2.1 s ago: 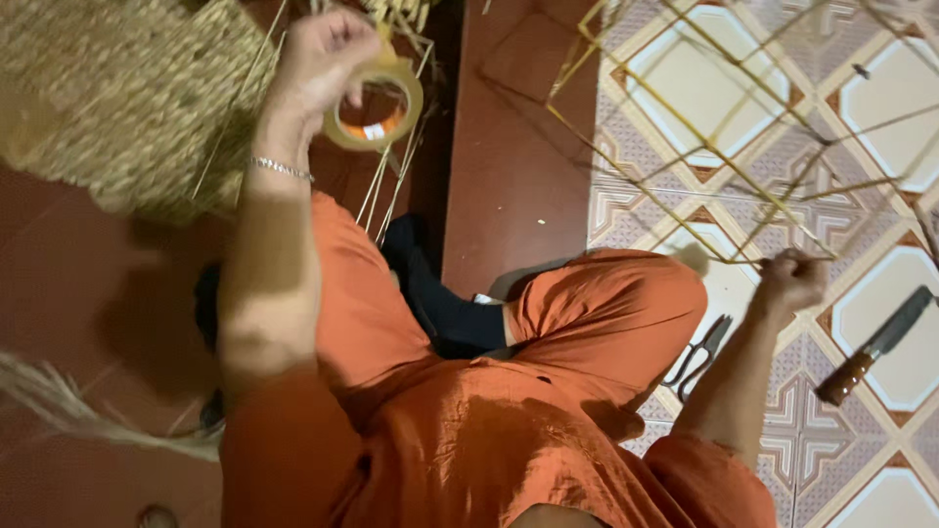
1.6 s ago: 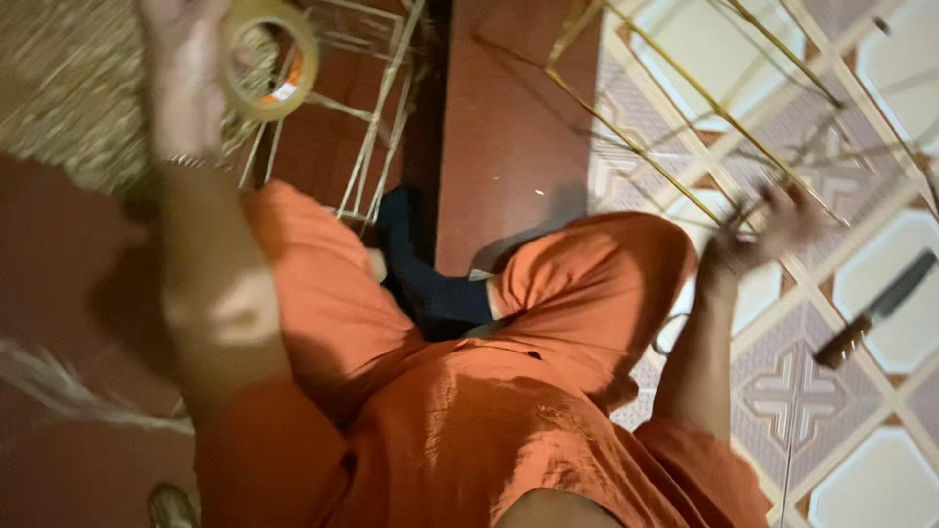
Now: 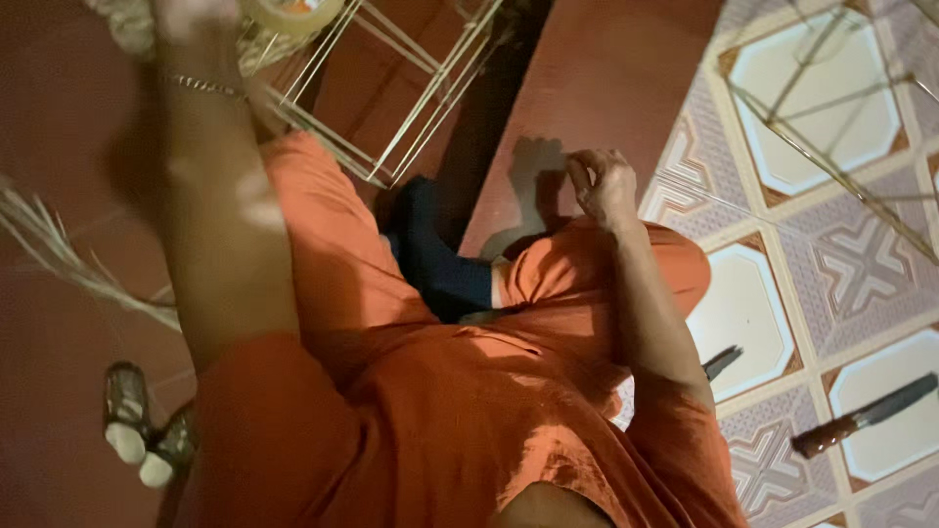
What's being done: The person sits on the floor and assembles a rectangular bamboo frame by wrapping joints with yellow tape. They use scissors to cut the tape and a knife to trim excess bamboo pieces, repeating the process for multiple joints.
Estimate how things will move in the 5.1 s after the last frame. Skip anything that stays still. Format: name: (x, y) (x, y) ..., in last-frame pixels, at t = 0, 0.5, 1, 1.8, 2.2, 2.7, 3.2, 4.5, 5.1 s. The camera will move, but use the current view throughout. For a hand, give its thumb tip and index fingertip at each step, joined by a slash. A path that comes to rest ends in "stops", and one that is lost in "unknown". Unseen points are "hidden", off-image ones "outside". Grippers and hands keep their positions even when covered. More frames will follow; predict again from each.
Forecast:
yellow tape roll: hidden hidden (220, 66) (212, 60) (201, 38) outside (440, 13) (586, 127) (635, 176)
pale bare rectangular frame: (396, 66) (396, 66) (402, 73) (396, 76) (400, 34) (602, 61) (713, 109) (759, 120) (706, 107)
right hand: (573, 170)/(572, 160) (476, 89)/(480, 82) (476, 66)/(464, 89) (437, 103)/(432, 113) (438, 98)/(433, 112) (632, 144)/(614, 154) (702, 174)/(682, 178) (804, 166)/(772, 172) (762, 191)/(741, 185)

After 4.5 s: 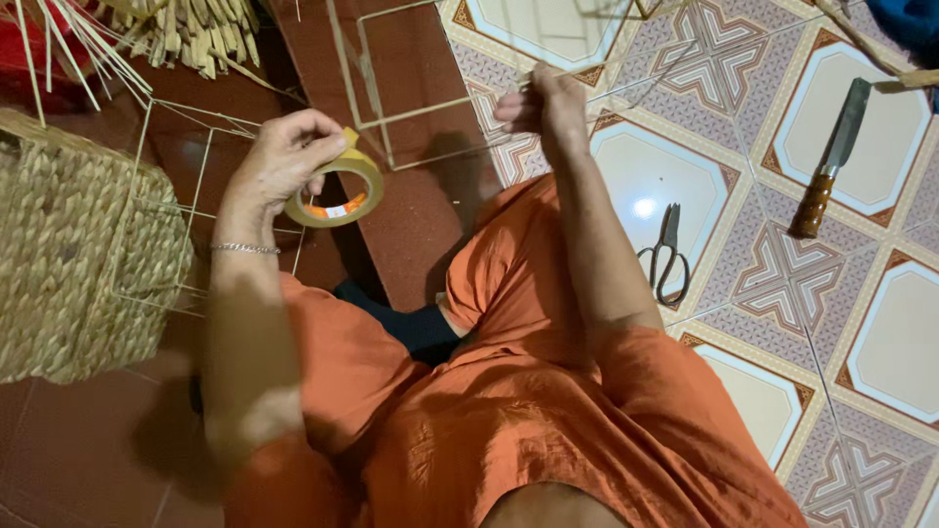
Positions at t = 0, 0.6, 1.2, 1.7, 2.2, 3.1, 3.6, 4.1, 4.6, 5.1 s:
yellow tape roll: (335, 188) (411, 186) (490, 162) (528, 162) (546, 118) (541, 113) (534, 110) (453, 151) (355, 190) (307, 203)
pale bare rectangular frame: (491, 59) (450, 80) (443, 77) (443, 77) (443, 77) (441, 64) (442, 61) (461, 74) (480, 74) (478, 80)
left hand: (346, 140)/(345, 141) (432, 145)/(434, 145) (499, 151)/(503, 139) (527, 196)/(526, 124) (572, 120)/(566, 108) (560, 105)/(556, 108) (554, 106)/(553, 108) (448, 126)/(451, 136) (335, 172)/(339, 173) (342, 183)/(307, 192)
right hand: (544, 66)/(528, 88) (534, 108)/(520, 114) (513, 148)/(518, 141) (586, 120)/(588, 123) (649, 51)/(651, 56) (646, 47)/(649, 52) (648, 33)/(648, 40) (634, 34)/(639, 42) (644, 20)/(651, 25) (643, 16)/(651, 27)

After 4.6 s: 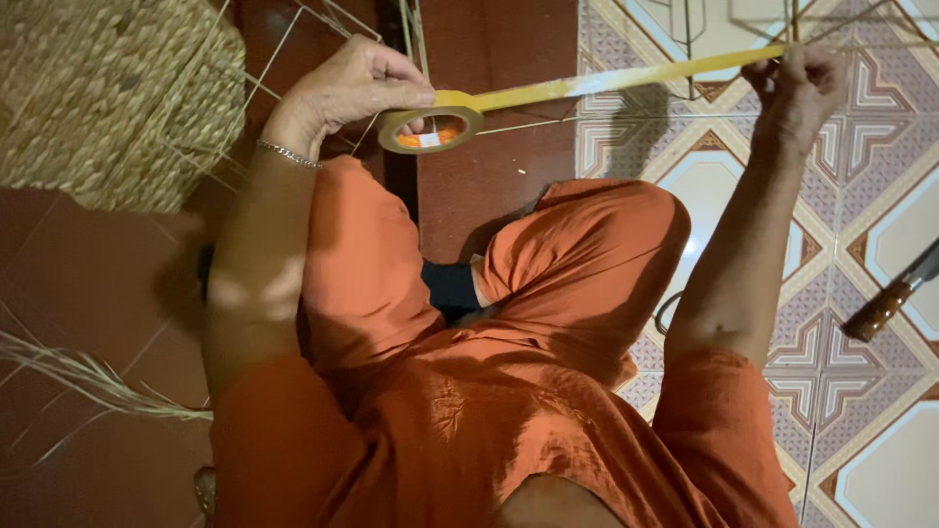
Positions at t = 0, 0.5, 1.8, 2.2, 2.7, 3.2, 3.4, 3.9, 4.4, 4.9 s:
yellow tape roll: (430, 123) (374, 120) (361, 114) (359, 113) (357, 113) (355, 113) (353, 115) (351, 122) (389, 141) (394, 147)
pale bare rectangular frame: (594, 44) (593, 50) (558, 44) (556, 42) (559, 37) (562, 33) (554, 35) (559, 44) (567, 53) (573, 55)
left hand: (429, 98)/(429, 100) (421, 112)/(382, 109) (442, 102)/(430, 93) (439, 104)/(429, 97) (443, 106)/(436, 98) (439, 101)/(434, 97) (439, 98)/(432, 96) (440, 100)/(428, 103) (478, 134)/(458, 136) (480, 134)/(470, 135)
right hand: (793, 45)/(797, 54) (793, 42)/(796, 56) (673, 64)/(663, 82) (669, 60)/(661, 68) (758, 46)/(732, 54) (796, 25)/(758, 34) (755, 25)/(724, 37) (641, 44)/(636, 45) (622, 70)/(605, 88) (567, 95)/(556, 98)

